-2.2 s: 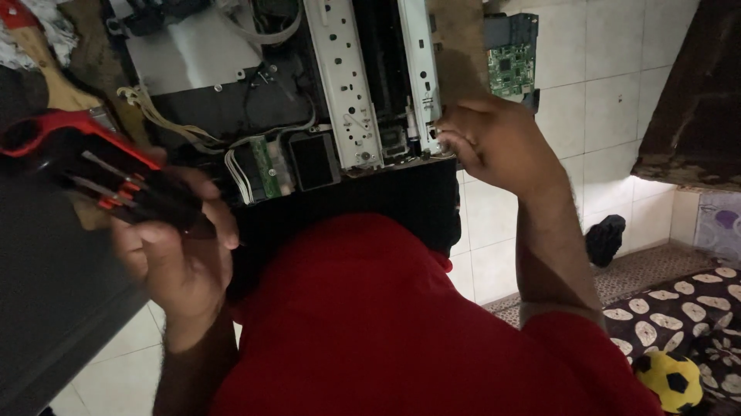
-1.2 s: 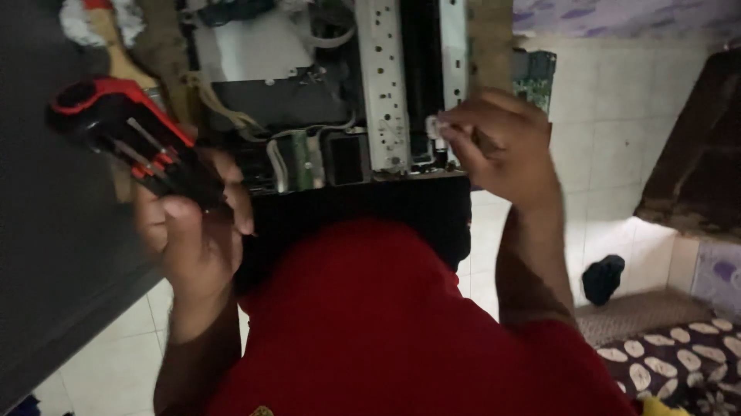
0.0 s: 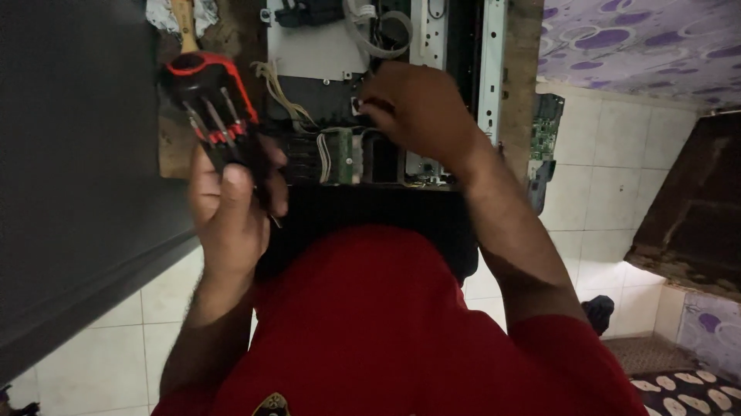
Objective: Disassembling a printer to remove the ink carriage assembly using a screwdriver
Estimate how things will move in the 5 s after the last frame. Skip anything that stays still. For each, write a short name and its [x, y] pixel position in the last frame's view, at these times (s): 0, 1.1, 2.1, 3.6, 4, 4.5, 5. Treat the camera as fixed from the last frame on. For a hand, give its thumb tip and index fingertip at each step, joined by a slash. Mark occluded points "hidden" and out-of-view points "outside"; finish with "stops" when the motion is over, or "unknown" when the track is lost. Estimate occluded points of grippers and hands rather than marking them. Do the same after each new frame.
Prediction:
red and black multi-bit screwdriver: [220, 116] [620, 154] [600, 154] [602, 172] [618, 173] [626, 164] [639, 159]
left hand: [234, 170]/[243, 137] [538, 178]/[541, 174] [532, 173]/[520, 169] [515, 177]/[517, 170] [519, 181]/[521, 170] [527, 181]/[522, 177] [520, 178]/[522, 171]
right hand: [363, 109]/[362, 100] [572, 161]/[604, 128] [546, 161]/[587, 127] [561, 179]/[610, 135] [566, 185]/[632, 129] [581, 183]/[615, 144] [628, 167]/[659, 129]

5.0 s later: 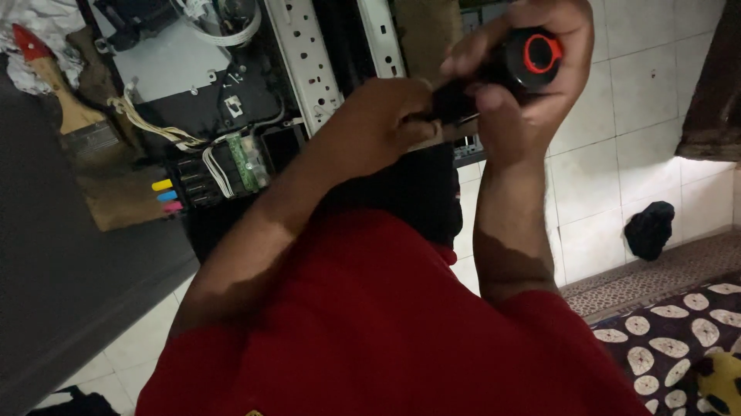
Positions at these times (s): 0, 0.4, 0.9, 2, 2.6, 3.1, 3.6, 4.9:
red and black multi-bit screwdriver: [498, 75] [485, 99] [498, 105] [498, 105] [502, 96] [503, 93] [490, 88] [552, 126]
left hand: [435, 127]/[435, 117] [430, 131]/[443, 105] [437, 135]/[442, 128] [452, 142]/[427, 127] [445, 131]/[431, 137] [445, 129]/[429, 131] [443, 134]/[427, 121] [408, 125]/[402, 134]
right hand: [480, 91]/[516, 25] [443, 114]/[488, 36] [452, 122]/[497, 21] [438, 147]/outside [452, 142]/outside [441, 142]/[519, 14] [444, 114]/[506, 13] [518, 137]/[536, 94]

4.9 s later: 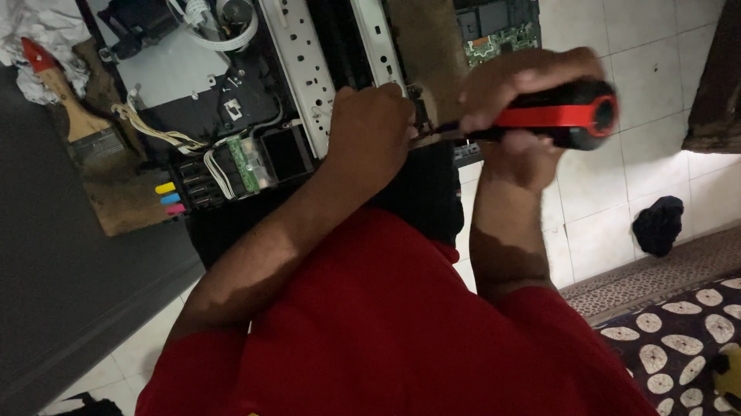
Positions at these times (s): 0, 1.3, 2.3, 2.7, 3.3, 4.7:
red and black multi-bit screwdriver: [542, 118] [560, 95] [571, 37] [587, 45] [509, 22] [506, 27]
left hand: [405, 125]/[399, 134] [185, 117]/[172, 115] [103, 161]/[111, 161] [113, 163]/[120, 161] [123, 170]/[127, 167] [346, 88]/[351, 54]
right hand: [509, 130]/[525, 87] [588, 87]/[589, 49] [584, 31]/outside [556, 49]/[560, 29] [507, 53]/outside [504, 57]/[460, 52]

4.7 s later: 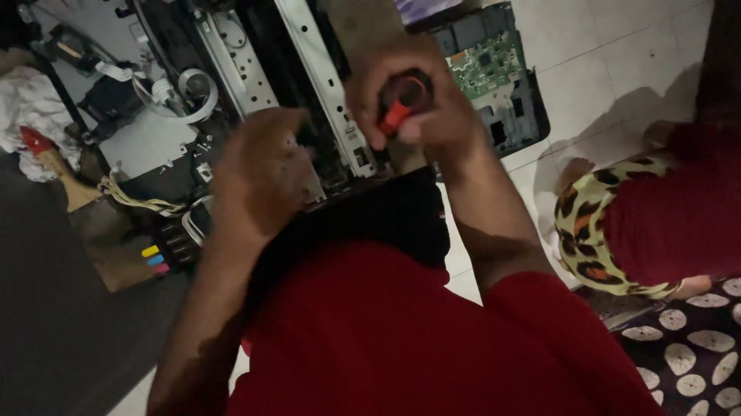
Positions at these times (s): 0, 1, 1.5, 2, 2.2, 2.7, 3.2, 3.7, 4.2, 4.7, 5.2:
red and black multi-bit screwdriver: [402, 102] [406, 88] [410, 105] [383, 108] [385, 120] [327, 144] [374, 86] [396, 92] [397, 100] [397, 86] [390, 89]
left hand: [291, 147]/[292, 116] [386, 132]/[393, 104] [387, 124]/[397, 100] [372, 127]/[355, 132] [364, 125]/[393, 109] [382, 131]/[376, 112] [362, 128]/[375, 130] [378, 121]/[360, 137] [383, 122]/[366, 125] [363, 124]/[351, 128] [358, 130]/[351, 138]
right hand: [398, 134]/[370, 122] [433, 95]/[414, 87] [404, 138]/[397, 135] [363, 112]/[385, 94] [403, 127]/[370, 80] [301, 180]/[301, 109] [366, 92]/[365, 62] [356, 96]/[380, 62] [349, 103]/[362, 89] [334, 102]/[375, 65] [344, 115]/[363, 82]

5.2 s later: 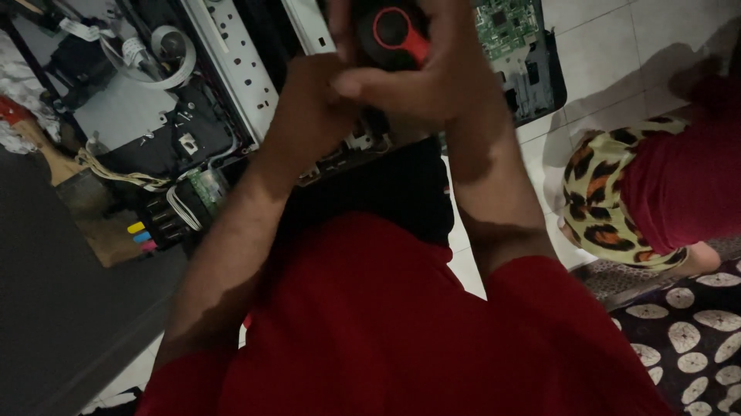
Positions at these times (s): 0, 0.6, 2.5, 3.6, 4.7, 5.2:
red and black multi-bit screwdriver: [389, 37] [401, 54] [401, 53] [366, 38] [404, 29] [338, 42]
left hand: [357, 93]/[348, 102] [376, 95]/[372, 93] [361, 90]/[359, 92] [362, 78]/[364, 84] [388, 94]/[379, 72] [388, 110]/[379, 76]
right hand: [336, 71]/[356, 28] [395, 97]/[369, 26] [350, 86]/[349, 61] [329, 78]/[339, 43] [362, 37]/[389, 20] [411, 34]/outside

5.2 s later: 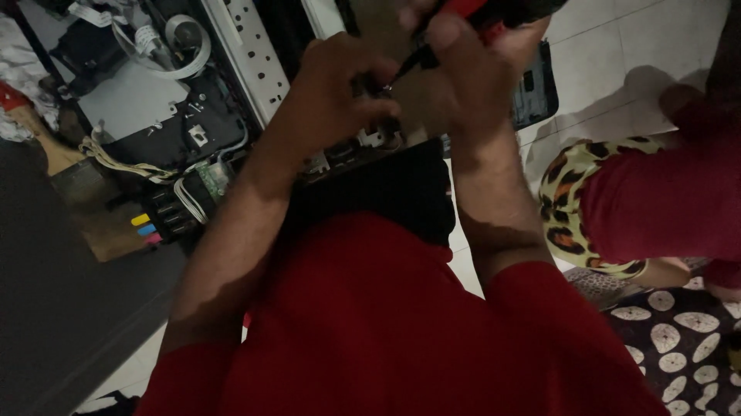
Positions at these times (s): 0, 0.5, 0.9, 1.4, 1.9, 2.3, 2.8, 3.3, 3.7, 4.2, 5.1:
red and black multi-bit screwdriver: [480, 16] [455, 133] [273, 203] [313, 41] [330, 27] [286, 49] stops
small silver screw: [387, 88] [264, 112] [171, 131] [134, 135] stops
left hand: [403, 109]/[397, 75] [239, 139]/[246, 139] [187, 141]/[164, 122] [63, 210]/[66, 199] [83, 206]/[91, 193] [59, 220]/[56, 204] [303, 251]/[256, 169] [317, 243]/[309, 190] [309, 238]/[306, 192] [311, 234]/[307, 183] [270, 230]/[266, 171]
right hand: [445, 33]/outside [614, 83]/[589, 60] [547, 90]/[522, 29] [417, 13]/outside [380, 12]/[390, 0] [383, 15]/outside [204, 165]/[167, 125] [259, 182]/[241, 157] [310, 176]/[277, 148] [309, 179]/[269, 141] [295, 185]/[250, 147]

